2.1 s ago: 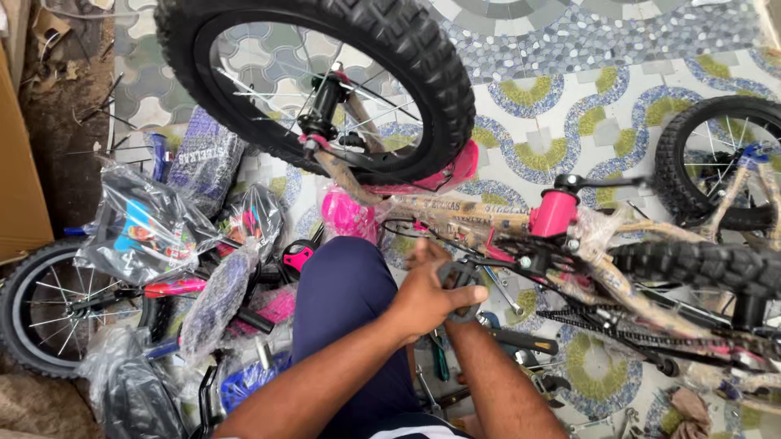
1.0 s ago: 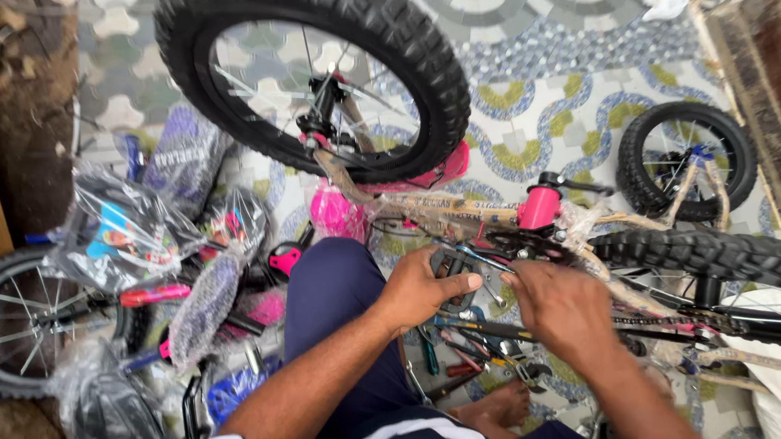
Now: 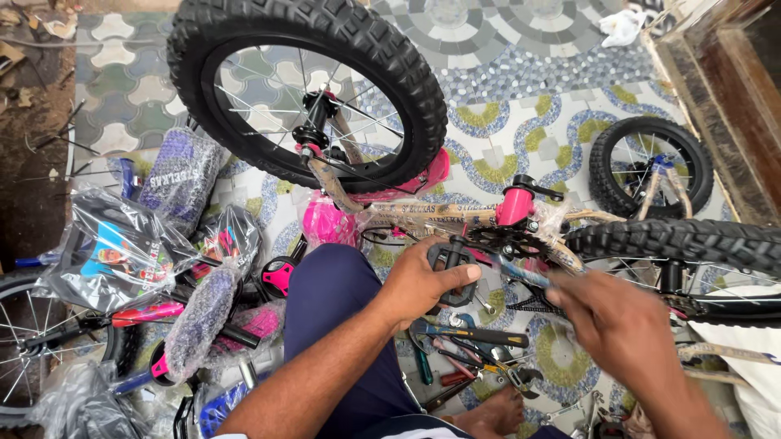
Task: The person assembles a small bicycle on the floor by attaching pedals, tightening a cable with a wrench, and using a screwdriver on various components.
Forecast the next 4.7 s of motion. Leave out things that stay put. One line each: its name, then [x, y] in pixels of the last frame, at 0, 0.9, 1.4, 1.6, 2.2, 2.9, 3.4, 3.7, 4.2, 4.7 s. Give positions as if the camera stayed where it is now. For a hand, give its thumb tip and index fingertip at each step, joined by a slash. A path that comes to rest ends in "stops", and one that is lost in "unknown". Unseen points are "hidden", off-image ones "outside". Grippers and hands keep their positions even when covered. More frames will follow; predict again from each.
black pedal with orange reflectors: [454, 268] [441, 249] [435, 250] [436, 253] [447, 261] [451, 253] [439, 262] [438, 265] [440, 272] [445, 264]
blue-handled open-end wrench: [522, 273] [464, 221] [461, 226] [460, 227] [484, 240] [493, 233] [489, 238] [483, 239] [476, 243] [493, 238]
left hand: [475, 273]/[464, 254] [463, 260]/[442, 239] [458, 264]/[444, 246] [460, 262]/[441, 243] [469, 264]/[451, 238] [467, 253]/[451, 230] [457, 257]/[451, 243] [456, 259]/[455, 248] [457, 265]/[457, 257] [461, 256]/[459, 242]
right hand: [550, 298]/[550, 280] [494, 237]/[490, 232] [466, 224]/[468, 214] [477, 240]/[494, 233] [509, 246]/[515, 242] [518, 232]/[520, 223] [512, 238]/[512, 231] [517, 235]/[515, 230] [509, 239]/[508, 233] [541, 239]/[534, 230]

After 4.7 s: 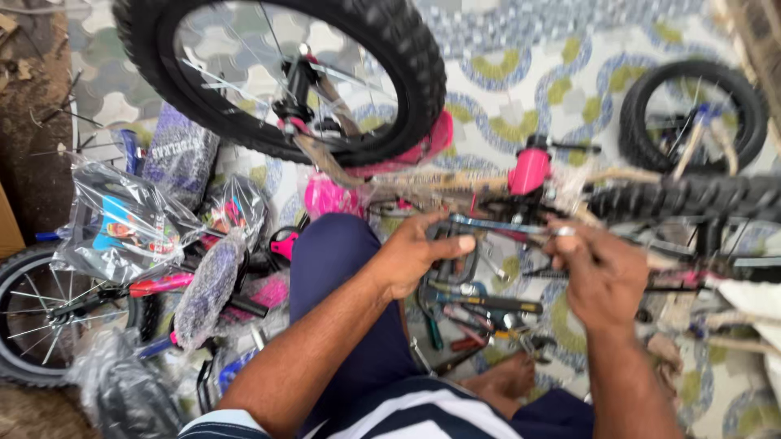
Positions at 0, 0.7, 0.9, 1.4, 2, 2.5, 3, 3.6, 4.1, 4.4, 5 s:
black pedal with orange reflectors: [451, 252] [452, 254] [448, 258] [464, 261] [454, 263] [456, 256] [455, 253] [479, 265] [469, 260] [465, 256] [449, 251]
blue-handled open-end wrench: [508, 227] [497, 228] [487, 231] [482, 238] [461, 234] [473, 223] [627, 231] [551, 293] [506, 256] [491, 255] [486, 265]
small pink bicycle with wrapped frame: [514, 185] [514, 185] [514, 185] [514, 185] [514, 185] [514, 185] [514, 185] [520, 190] [503, 182] [496, 180] [514, 188]
left hand: [469, 245]/[469, 226] [469, 251]/[468, 241] [465, 253]/[465, 239] [487, 254]/[472, 239] [476, 251]/[473, 246] [476, 248]/[477, 230] [476, 253]/[477, 234] [495, 275]/[487, 237] [490, 266]/[482, 232] [482, 265]/[476, 231] [467, 256]/[461, 217]
right hand: [565, 231]/[558, 219] [542, 225]/[539, 219] [527, 236]/[530, 225] [604, 259]/[554, 190] [488, 220]/[506, 176] [491, 213]/[492, 205] [700, 238]/[696, 223] [560, 313]/[561, 297] [527, 272]/[523, 257] [495, 265]/[504, 262] [496, 283]/[496, 286]

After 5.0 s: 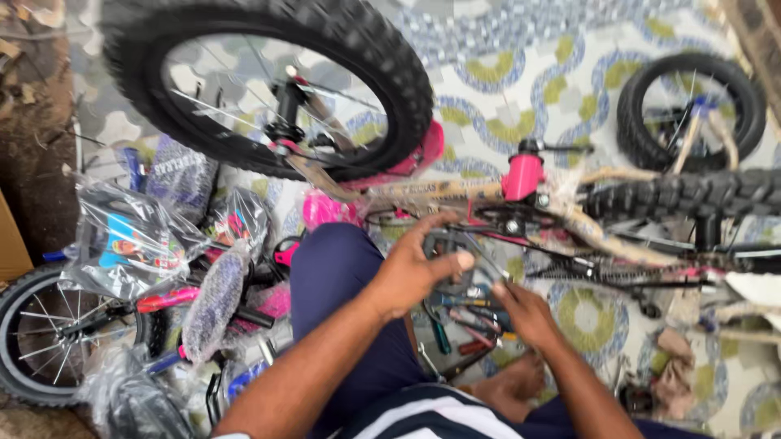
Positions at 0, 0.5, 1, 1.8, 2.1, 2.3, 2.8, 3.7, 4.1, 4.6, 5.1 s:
black pedal with orange reflectors: [449, 256] [460, 283] [457, 269] [464, 257] [457, 262] [449, 255] [445, 257] [442, 255] [447, 256] stops
blue-handled open-end wrench: [488, 267] [505, 260] [494, 247] [500, 242] [463, 252] [459, 249] hidden hidden [489, 300] [484, 241] [469, 234]
left hand: [468, 260]/[459, 222] [486, 285]/[472, 240] [483, 271]/[470, 231] [483, 269]/[462, 224] [477, 272]/[459, 226] [472, 267]/[452, 227] [471, 260]/[452, 230] [465, 263]/[454, 233] [471, 265]/[459, 229] [478, 268]/[461, 228] [476, 267]/[454, 228]
right hand: [500, 285]/[500, 287] [549, 276]/[530, 253] [529, 257]/[515, 237] [503, 261]/[526, 271] [475, 264]/[474, 255] [461, 260]/[457, 251] [447, 250]/[432, 241] [459, 253]/[462, 254] [506, 306]/[500, 291] [531, 263]/[516, 243] [512, 262]/[505, 250]

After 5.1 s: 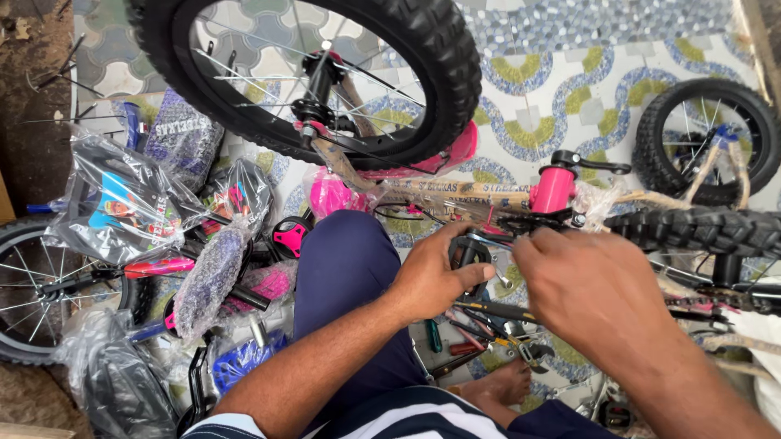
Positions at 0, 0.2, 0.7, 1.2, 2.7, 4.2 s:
black pedal with orange reflectors: [470, 261] [469, 262] [460, 269] [538, 286] [481, 364] [481, 364]
blue-handled open-end wrench: [495, 241] [494, 238] [508, 277] [603, 313] [597, 298] [461, 297]
small pink bicycle with wrapped frame: [538, 202] [538, 202] [535, 201] [515, 188] [532, 211] [514, 209]
left hand: [493, 274]/[473, 230] [488, 274]/[470, 230] [482, 277]/[467, 240] [555, 302]/[540, 266] [580, 154]/[531, 159] [520, 145]/[514, 118]
right hand: [537, 276]/[531, 263] [537, 276]/[534, 266] [522, 291]/[519, 280] [615, 334]/[617, 324] [640, 343]/[628, 314] [438, 315]/[432, 294]

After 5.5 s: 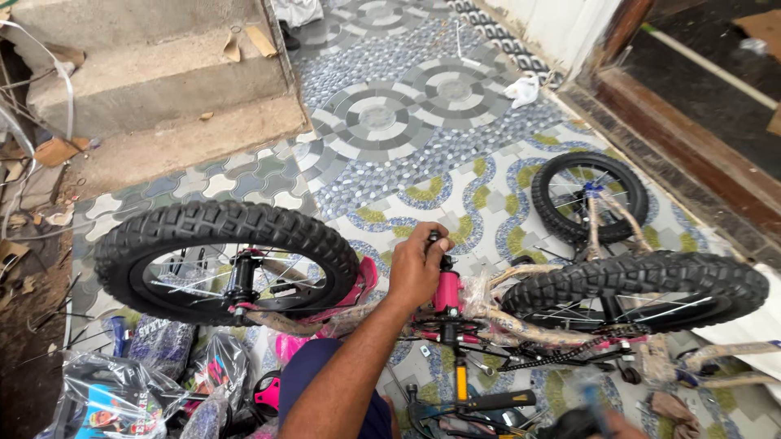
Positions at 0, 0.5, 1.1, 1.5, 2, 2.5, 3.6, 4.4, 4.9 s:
black pedal with orange reflectors: [576, 426] [539, 273] [452, 268] [434, 275] [438, 270] [431, 267] [417, 267] [423, 272] [410, 272]
blue-handled open-end wrench: [594, 405] [572, 241] [488, 244] [466, 245] [468, 241] [481, 236] [469, 238] [488, 233] [474, 237]
small pink bicycle with wrapped frame: [444, 302] [458, 349] [450, 368] [441, 370] [438, 369] [440, 366] [443, 369] [448, 371] [450, 371]
left hand: [443, 241]/[441, 233] [468, 286]/[467, 275] [454, 333]/[453, 307] [432, 317]/[454, 314] [407, 297]/[439, 295] [421, 294]/[435, 284] [443, 320]/[445, 318] [449, 318]/[450, 311] [449, 322]/[451, 318]
right hand: [537, 399]/[534, 371] [547, 270]/[534, 246] [456, 277]/[465, 231] [449, 281]/[448, 248] [460, 274]/[441, 244] [453, 258]/[445, 241] [438, 266]/[450, 249] [475, 260]/[462, 248] [448, 255]/[458, 252]

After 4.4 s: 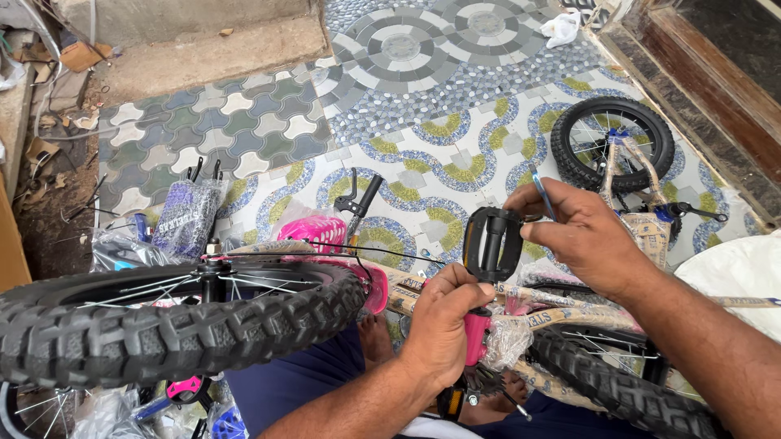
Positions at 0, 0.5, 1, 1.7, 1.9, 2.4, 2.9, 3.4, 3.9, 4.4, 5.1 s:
black pedal with orange reflectors: [493, 244] [487, 246] [492, 245] [487, 249] [494, 249] [472, 252] stops
blue-handled open-end wrench: [544, 200] [531, 203] [528, 205] [547, 215] [541, 202] [538, 297] [526, 308] [559, 307] [590, 307] [620, 307] [600, 306]
small pink bicycle with wrapped frame: [472, 338] [473, 337] [472, 335] [479, 338] [497, 340] [475, 325] [486, 337] [476, 342] [477, 348] [483, 358] [487, 357]
left hand: [485, 286]/[486, 278] [483, 290]/[485, 285] [484, 285]/[493, 281] [497, 286]/[503, 279] [506, 291]/[487, 294] [517, 318]/[502, 281] [528, 335]/[514, 297] [471, 278]/[491, 260] [480, 294]/[493, 270] [538, 324]/[535, 309] [555, 330]/[536, 279]
right hand: [524, 228]/[509, 212] [500, 221]/[505, 216] [506, 224]/[499, 212] [565, 181]/[530, 207] [548, 207]/[536, 203] [575, 323]/[554, 289] [567, 343]/[543, 298] [530, 311]/[526, 300] [526, 316]/[519, 300] [696, 340]/[638, 293] [629, 344]/[611, 297]

